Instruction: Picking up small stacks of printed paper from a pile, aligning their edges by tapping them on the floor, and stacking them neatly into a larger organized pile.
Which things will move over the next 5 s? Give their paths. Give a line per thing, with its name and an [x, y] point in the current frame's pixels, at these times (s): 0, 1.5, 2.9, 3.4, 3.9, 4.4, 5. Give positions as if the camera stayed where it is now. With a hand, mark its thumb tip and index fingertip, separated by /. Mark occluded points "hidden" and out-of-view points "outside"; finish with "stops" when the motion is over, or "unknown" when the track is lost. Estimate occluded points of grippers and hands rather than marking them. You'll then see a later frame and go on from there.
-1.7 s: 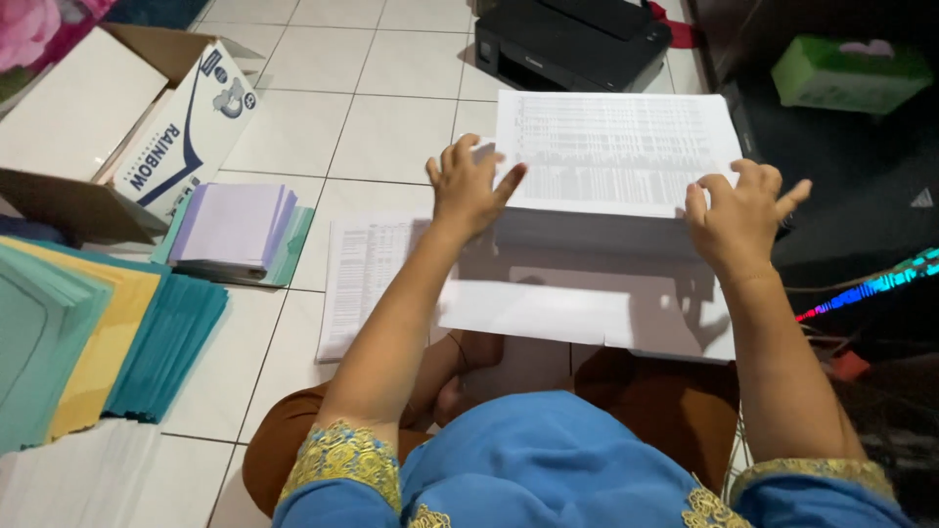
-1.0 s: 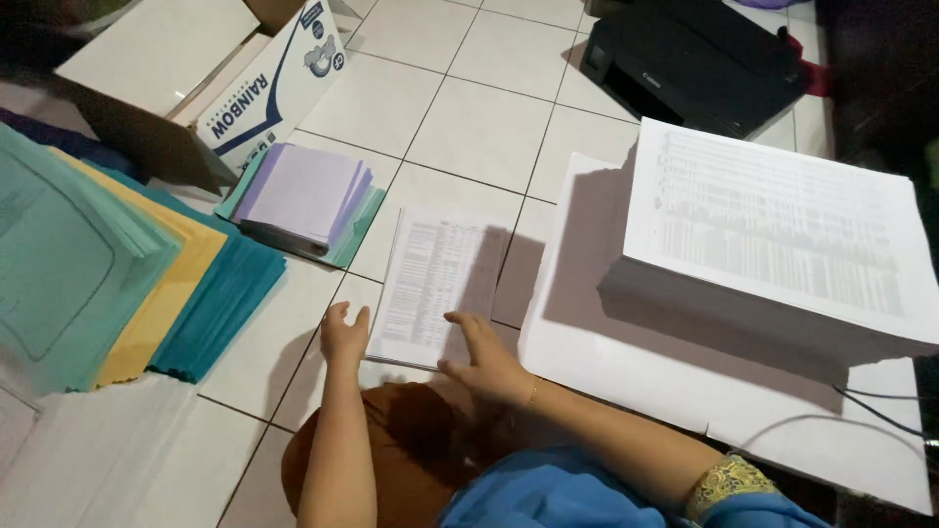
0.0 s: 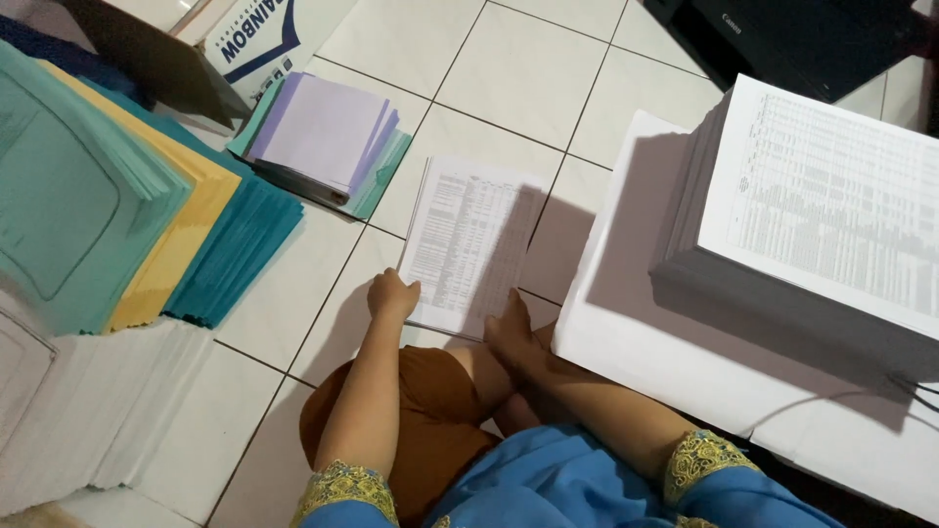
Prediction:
small stack of printed paper: [469, 246] [500, 219] outside outside [929, 325] outside outside
left hand: [417, 285]/[397, 281] [404, 376]/[380, 322] [881, 384]/[894, 321] [902, 341]/[897, 310] [799, 361]/[796, 332] outside [852, 380]/[852, 376]
right hand: [488, 315]/[511, 286] [655, 352]/[632, 284] outside outside outside outside outside

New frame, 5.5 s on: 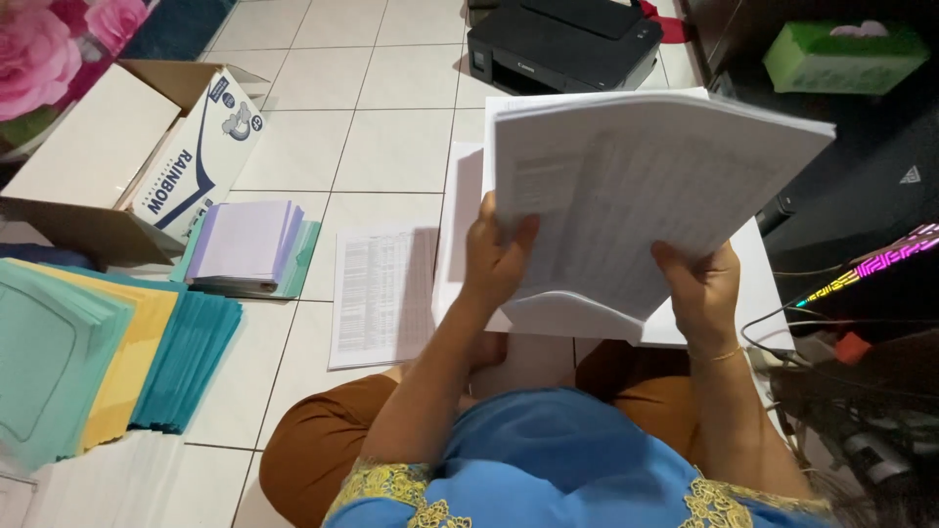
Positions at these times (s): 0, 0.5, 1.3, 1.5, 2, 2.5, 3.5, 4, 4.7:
small stack of printed paper: [631, 198] [619, 215] [643, 171] [653, 188] [600, 275] [617, 257] [613, 268] [605, 275] [602, 272]
left hand: [538, 220]/[529, 213] [522, 242]/[519, 231] [551, 155]/[552, 110] [475, 188]/[462, 168] [471, 264]/[466, 246] [470, 239]/[465, 225] [476, 275]/[478, 255] [482, 270]/[485, 255] [466, 266]/[462, 259]
right hand: [655, 246]/[672, 229] [642, 279]/[659, 253] [716, 269]/[750, 275] [767, 242]/[796, 217] [706, 284]/[723, 269] [719, 272]/[747, 243] [707, 294]/[723, 289] [693, 295]/[700, 276] [715, 295]/[728, 283]

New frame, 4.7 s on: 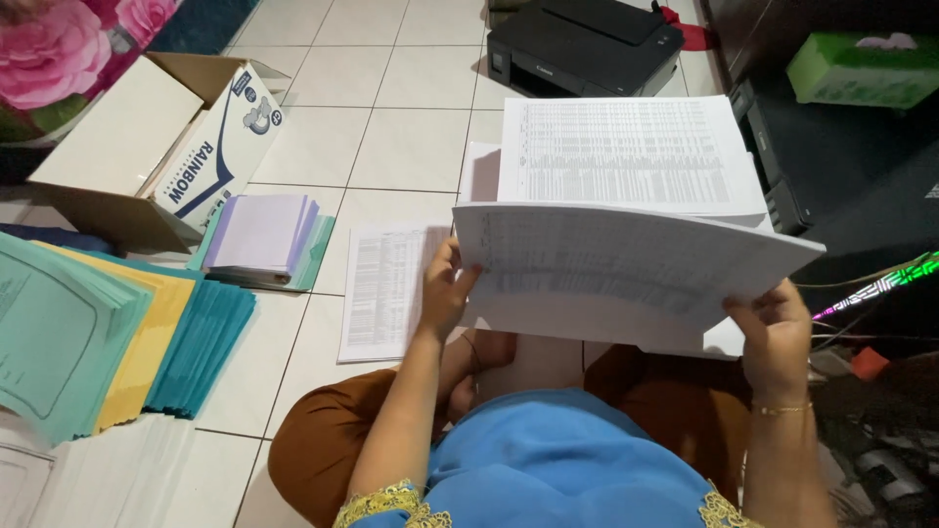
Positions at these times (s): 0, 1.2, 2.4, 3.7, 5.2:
small stack of printed paper: [616, 274] [618, 275] [623, 144] [625, 153] [615, 142]
left hand: [480, 264]/[476, 256] [487, 279]/[500, 266] [518, 165]/[524, 154] [517, 171]/[490, 154] [370, 237]/[343, 217]
right hand: [731, 302]/[744, 290] [689, 313]/[716, 283] [731, 168]/[722, 146] [727, 181]/[719, 137] [510, 298]/[505, 271]

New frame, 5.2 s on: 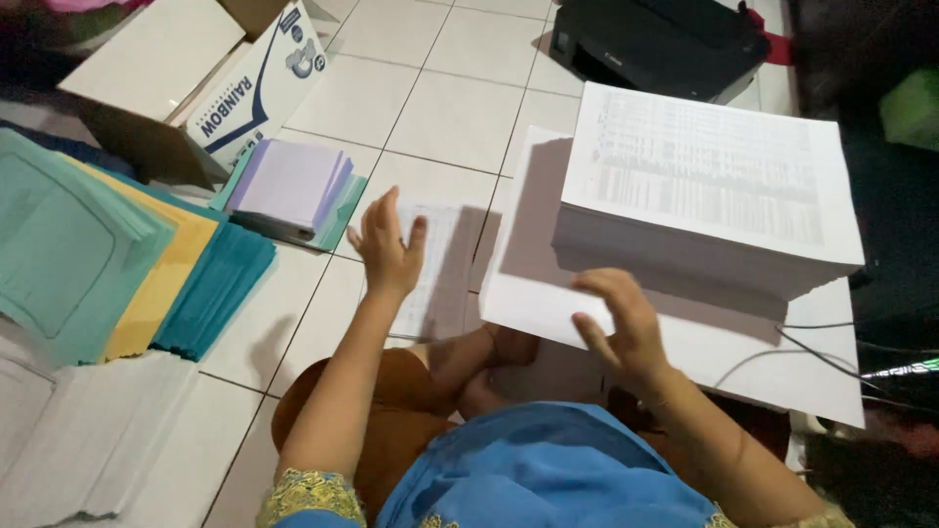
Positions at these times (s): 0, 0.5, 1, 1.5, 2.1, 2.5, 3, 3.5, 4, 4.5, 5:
small stack of printed paper: [434, 273] [434, 273] [405, 249] [403, 243] [345, 242] [370, 228] [806, 198] [737, 262] [746, 251] [868, 226] [809, 223]
left hand: [424, 218]/[397, 191] [386, 301]/[359, 308] [380, 293]/[360, 307] [375, 282]/[368, 279] [297, 312]/[287, 283] [306, 379]/[273, 319] [606, 266]/[591, 241] [625, 245]/[617, 224] [599, 264]/[590, 250] [662, 248]/[650, 255] [613, 291]/[608, 288]
right hand: [578, 317]/[576, 285] [412, 308]/[435, 292] [427, 304]/[452, 290] [424, 313]/[441, 289] [411, 295]/[427, 285] [482, 282]/[477, 240] [795, 310]/[858, 286] [747, 303]/[761, 278] [753, 324]/[777, 295] [808, 290]/[839, 282] [753, 326]/[777, 314]

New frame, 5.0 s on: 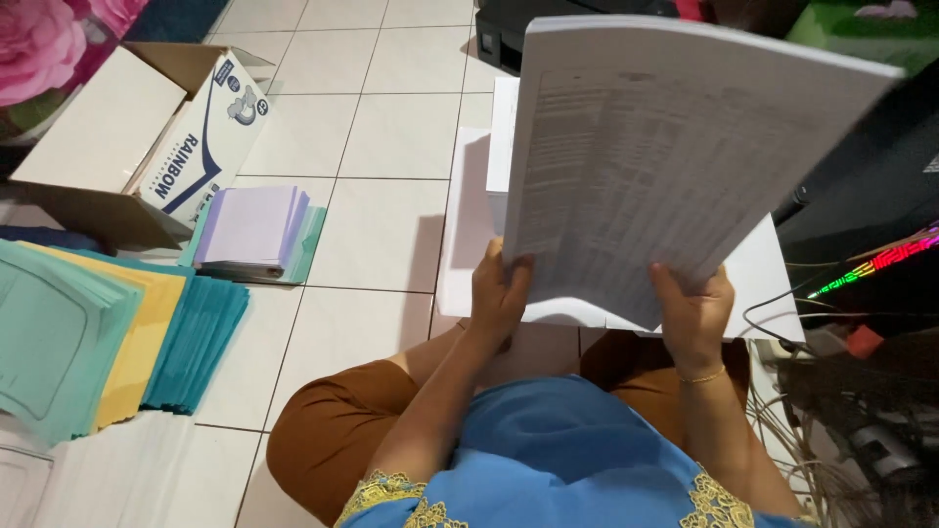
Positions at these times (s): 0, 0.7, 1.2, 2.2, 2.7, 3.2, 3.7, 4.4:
small stack of printed paper: [653, 161] [618, 262] [664, 139] [608, 176] [635, 193] [641, 217] [628, 193] [583, 270]
left hand: [527, 258]/[524, 257] [531, 220]/[533, 204] [532, 172]/[511, 171] [522, 242]/[521, 251] [592, 126]/[616, 94] [614, 160]/[633, 172] [525, 152]/[534, 140] [462, 266]/[454, 248]
right hand: [652, 263]/[669, 249] [671, 251]/[678, 244] [686, 202]/[724, 167] [632, 263]/[641, 249] [633, 264]/[638, 257] [625, 265]/[639, 251] [695, 249]/[728, 223] [691, 289]/[711, 267]

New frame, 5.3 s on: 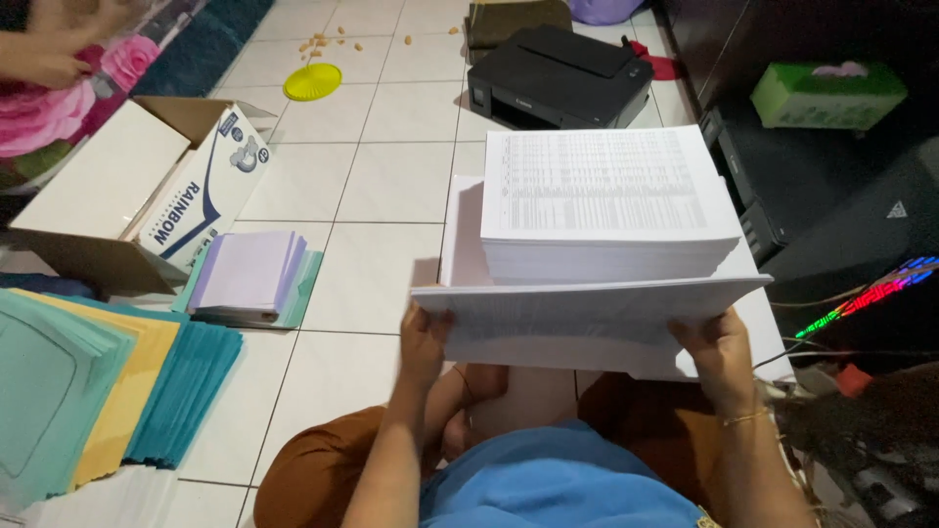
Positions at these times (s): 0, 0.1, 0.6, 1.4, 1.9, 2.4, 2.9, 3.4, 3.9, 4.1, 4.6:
small stack of printed paper: [580, 323] [581, 321] [588, 280] [592, 315] [582, 305] [577, 329] [579, 302] [590, 239] [598, 182] stops
left hand: [448, 312]/[448, 301] [448, 312]/[454, 307] [455, 305]/[456, 300] [462, 324]/[467, 317] [450, 306]/[467, 313] [446, 314]/[457, 322] [455, 312]/[470, 318] [459, 275]/[454, 257] [495, 209]/[490, 191] [496, 210]/[496, 213] [505, 207]/[479, 195]
right hand: [672, 323]/[685, 295] [672, 321]/[682, 295] [676, 313]/[695, 285] [664, 323]/[676, 301] [665, 321]/[678, 299] [679, 318]/[688, 310] [667, 324]/[678, 298] [691, 287]/[705, 277] [703, 208]/[711, 184] [712, 213]/[702, 195] [715, 211]/[708, 186]

